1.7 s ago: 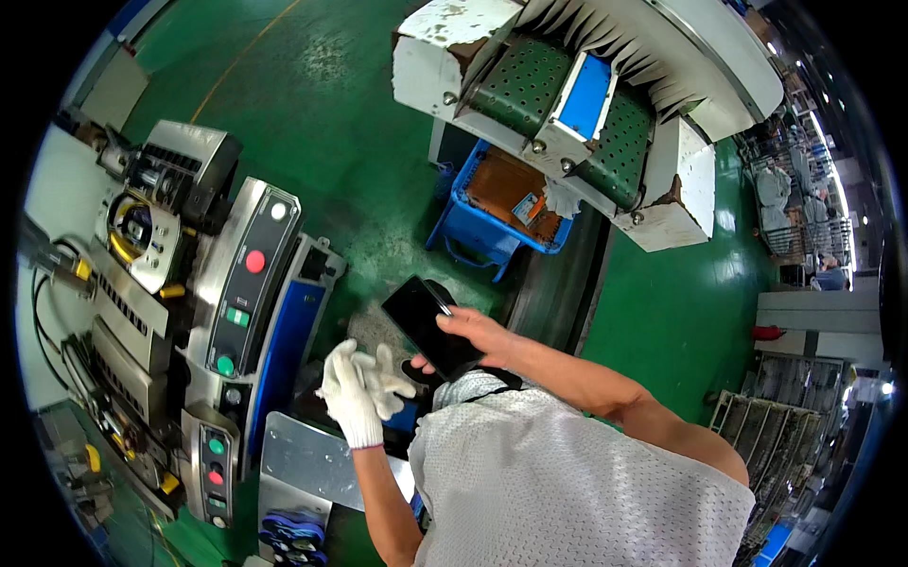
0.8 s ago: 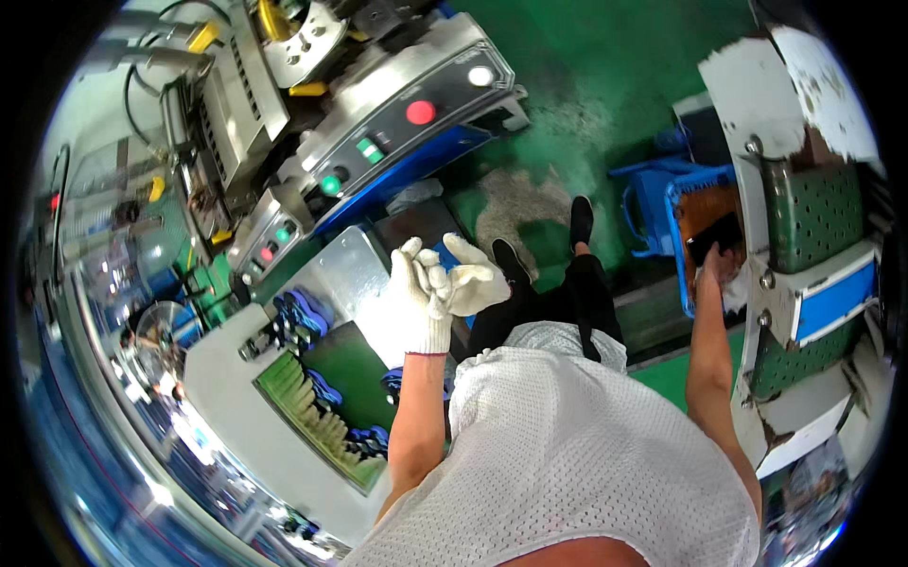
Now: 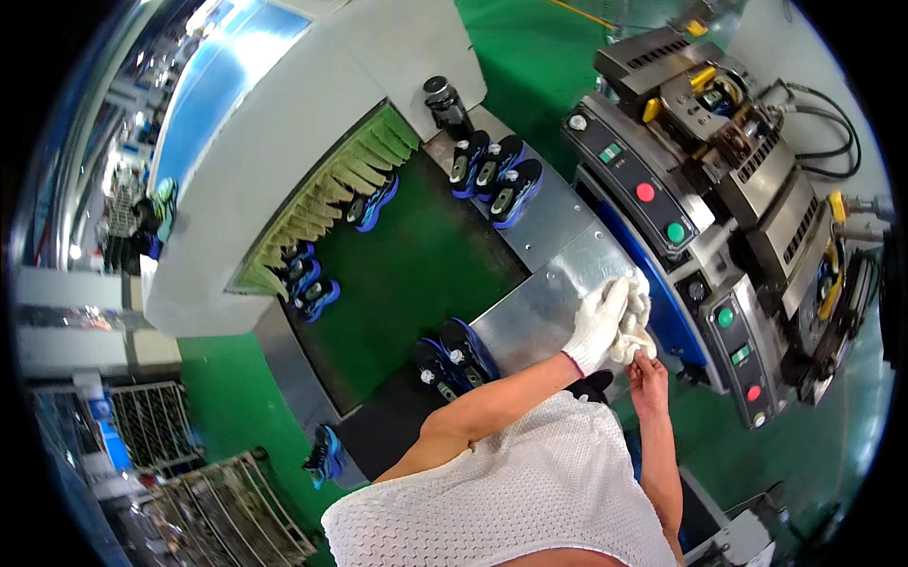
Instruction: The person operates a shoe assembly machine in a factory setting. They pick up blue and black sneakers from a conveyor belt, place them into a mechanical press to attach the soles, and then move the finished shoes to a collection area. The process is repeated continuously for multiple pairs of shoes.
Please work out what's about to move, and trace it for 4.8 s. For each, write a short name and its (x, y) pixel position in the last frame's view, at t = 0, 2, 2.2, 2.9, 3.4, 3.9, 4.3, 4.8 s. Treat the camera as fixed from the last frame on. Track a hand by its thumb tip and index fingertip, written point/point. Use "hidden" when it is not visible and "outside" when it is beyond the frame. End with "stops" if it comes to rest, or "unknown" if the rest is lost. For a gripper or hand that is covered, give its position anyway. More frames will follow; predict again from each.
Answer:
left hand: (622, 278)/(633, 285) (690, 383)/(695, 376) (689, 386)/(692, 378) (688, 389)/(693, 378) (678, 390)/(676, 382) (657, 390)/(650, 394) (682, 447)/(676, 442) (685, 452)/(681, 455)
right hand: (638, 350)/(638, 356) (722, 332)/(723, 307) (716, 328)/(720, 302) (735, 326)/(721, 293) (694, 308)/(688, 296) (702, 463)/(699, 397) (669, 528)/(662, 494) (662, 526)/(657, 498)

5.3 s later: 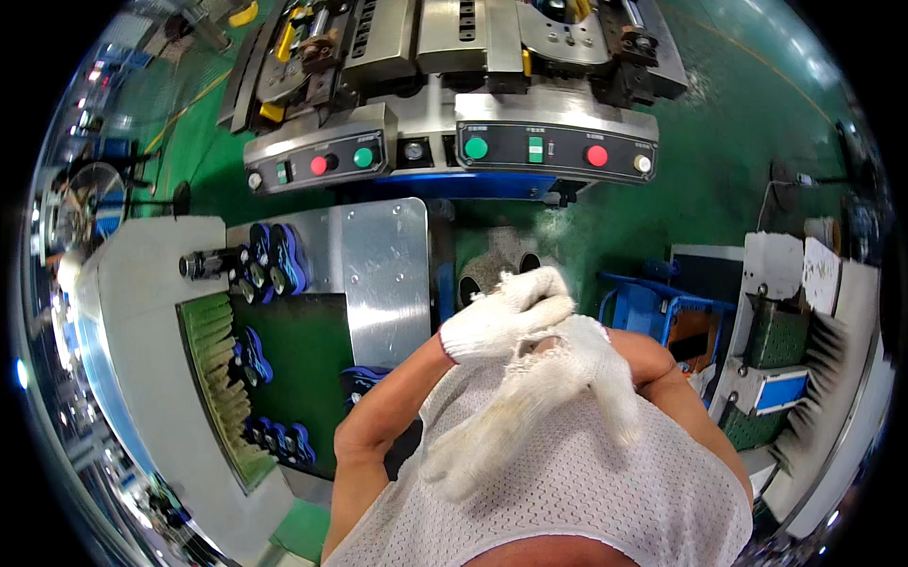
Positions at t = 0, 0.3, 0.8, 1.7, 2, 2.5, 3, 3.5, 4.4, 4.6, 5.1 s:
blue and black sneaker: (301, 445) (301, 445) (301, 445) (301, 445) (301, 445) (310, 442) (303, 347) (586, 137) (629, 32) outside outside
blue and black sneaker: outside outside outside outside outside outside outside outside outside (453, 97) (384, 300)
left hand: (564, 305)/(556, 308) (598, 283)/(602, 284) (538, 257)/(540, 244) (342, 343)/(360, 348) (353, 341)/(366, 337) (307, 450)/(304, 462) (313, 362)/(302, 360) (536, 50)/(518, 9) (508, 2)/outside (433, 129)/(418, 98) (406, 304)/(381, 318)
right hand: (537, 438)/(485, 422) (530, 394)/(471, 377) (386, 295)/(411, 291) (273, 295)/(280, 299) (296, 281)/(303, 291) (444, 251)/(453, 249) (373, 356)/(363, 308) (593, 173)/(589, 156) (639, 54)/(640, 61) outside outside

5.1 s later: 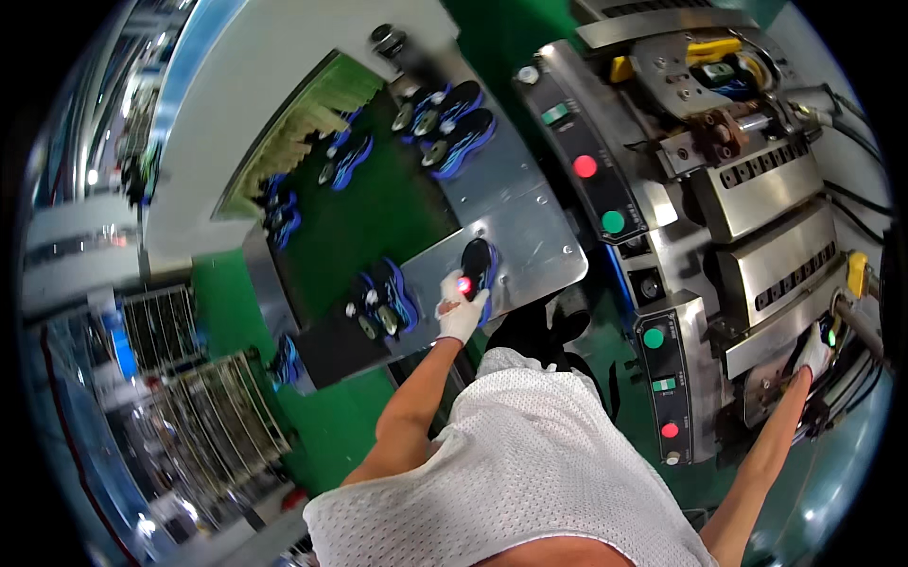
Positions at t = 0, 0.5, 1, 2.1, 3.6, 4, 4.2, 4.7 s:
blue and black sneaker: (829, 336) (801, 352) hidden hidden hidden hidden hidden hidden
blue and black sneaker: (477, 276) (468, 265) (477, 179) (471, 171) stops
blue and black sneaker: (348, 162) (348, 162) (348, 162) (458, 269) (708, 57) (705, 83) (747, 87) (701, 55)
blue and black sneaker: (724, 72) (724, 72) (724, 72) (724, 72) (519, 183) (485, 232) (498, 213) (489, 194)
left hand: (483, 294)/(458, 275) (478, 283)/(460, 263) (490, 204)/(481, 177) (424, 255)/(433, 221) (503, 196)/(499, 163) (482, 258)/(467, 232) (494, 241)/(484, 214) (487, 211)/(481, 188)
right hand: (814, 314)/(823, 330) (685, 318)/(721, 300) (595, 325)/(639, 293) (481, 273)/(462, 273) (726, 53)/(727, 53) (713, 74)/(714, 80) (728, 67)/(731, 75) (613, 217)/(647, 173)

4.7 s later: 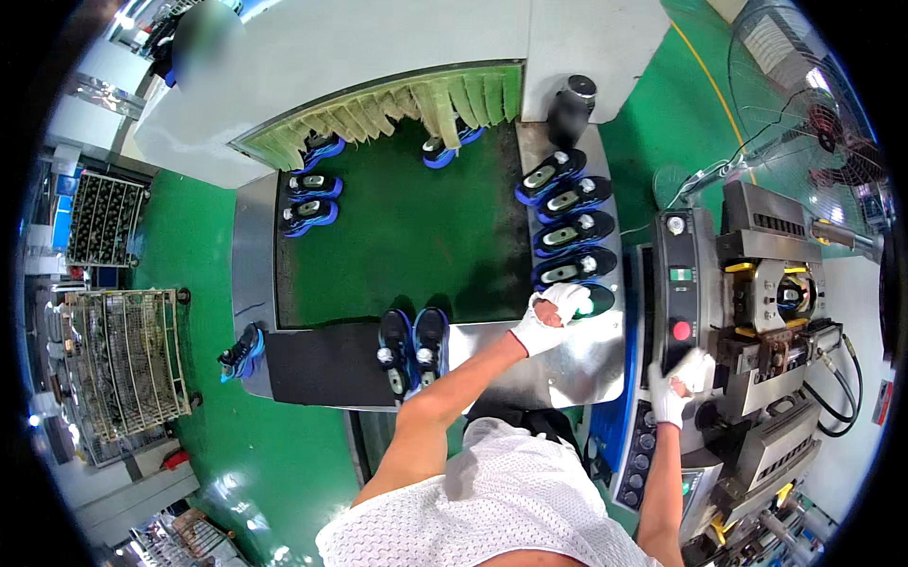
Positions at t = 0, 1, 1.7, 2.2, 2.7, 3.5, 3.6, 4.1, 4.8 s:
blue and black sneaker: (309, 215) (397, 276) (627, 536) outside outside outside outside outside outside
left hand: (575, 319)/(580, 295) (387, 275)/(386, 269) (650, 476)/(679, 468) (662, 506)/(681, 496) (655, 508)/(676, 501) outside outside outside (708, 531)/(715, 529)
right hand: (664, 366)/(707, 347) (473, 381)/(512, 349) (616, 554)/(624, 531) outside outside/(668, 564) outside/(672, 564) outside/(674, 566) outside outside

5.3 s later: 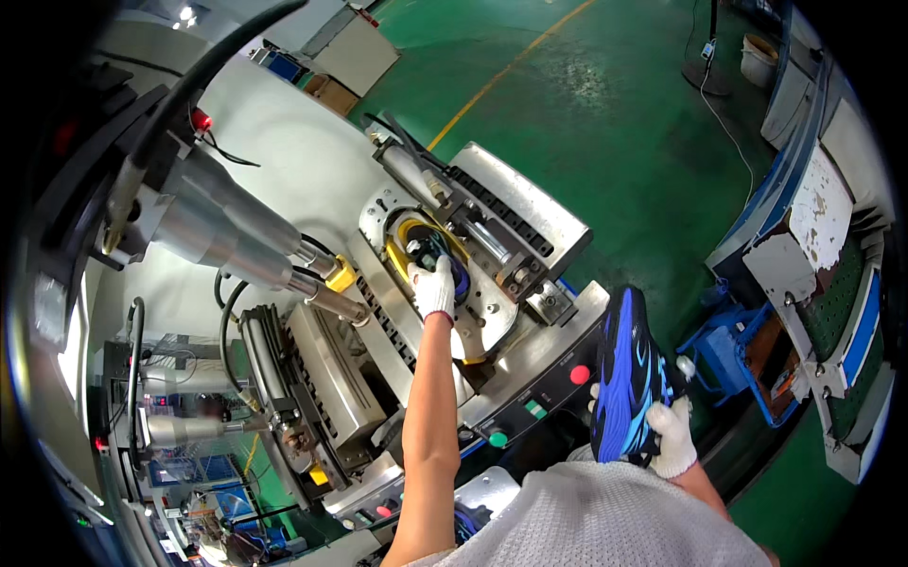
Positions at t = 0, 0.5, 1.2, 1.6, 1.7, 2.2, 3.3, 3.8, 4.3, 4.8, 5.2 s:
blue and black sneaker: (437, 259) (419, 283) (482, 509) (488, 509) (489, 506) (488, 509) (857, 404) hidden hidden hidden hidden
blue and black sneaker: (466, 529) (466, 529) (466, 529) (466, 529) (466, 529) (464, 518) (812, 352) (860, 248) hidden hidden hidden
blue and black sneaker: (630, 377) (595, 367) (439, 242) (392, 326) (392, 326) hidden hidden hidden hidden hidden hidden
left hand: (449, 257)/(421, 261) (413, 304)/(395, 292) (511, 523)/(490, 527) (517, 504)/(498, 512) (518, 499)/(497, 507) (486, 520)/(465, 523) (798, 383)/(788, 342) (854, 289)/(847, 255) (489, 530)/(487, 530) outside outside
right hand: (656, 405)/(625, 366) (617, 392)/(606, 358) (431, 246)/(449, 229) (441, 383)/(419, 336) (503, 425)/(465, 398) (503, 518)/(506, 489) (836, 424)/(851, 411) unknown

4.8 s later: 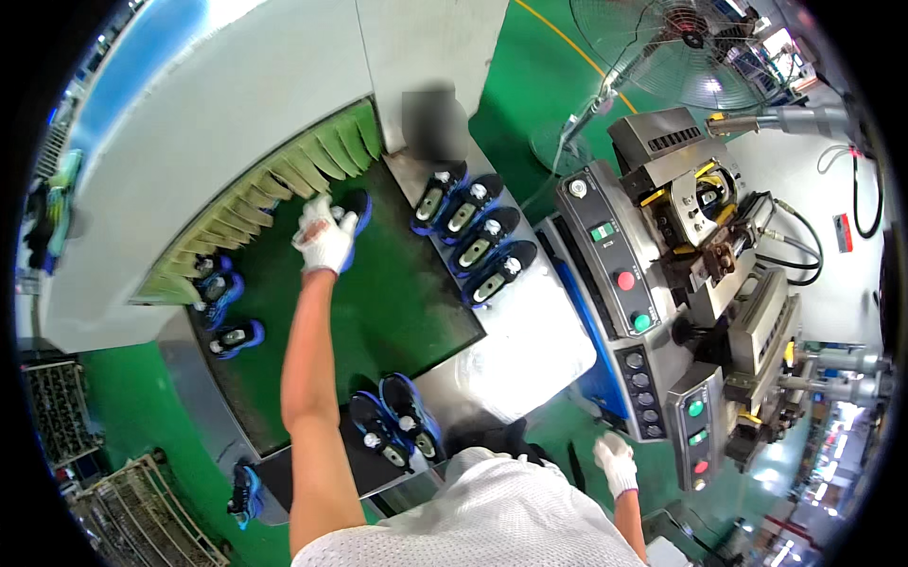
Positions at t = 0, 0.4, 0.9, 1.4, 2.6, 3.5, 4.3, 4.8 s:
blue and black sneaker: (714, 191) (714, 191) (714, 191) (714, 191) (710, 185) (496, 335) (512, 309) (512, 309)
blue and black sneaker: (345, 221) (366, 265) (519, 367) (679, 363) (725, 319) (685, 190) hidden hidden
blue and black sneaker: (237, 337) (237, 337) (237, 337) (237, 337) (237, 337) (237, 337) (237, 337) (249, 355)
left hand: (351, 222)/(329, 202) (367, 279)/(353, 263) (496, 381)/(500, 328) (733, 343)/(723, 301) (711, 196)/(703, 156) (506, 354)/(489, 329) (332, 339)/(310, 331) (238, 351)/(235, 350)
right hand: (599, 445)/(611, 436) (559, 416)/(565, 397) (554, 382)/(532, 369) (701, 390)/(673, 361) (741, 340)/(733, 319) (694, 174)/(692, 176) (630, 343)/(653, 304) (552, 398)/(577, 367)

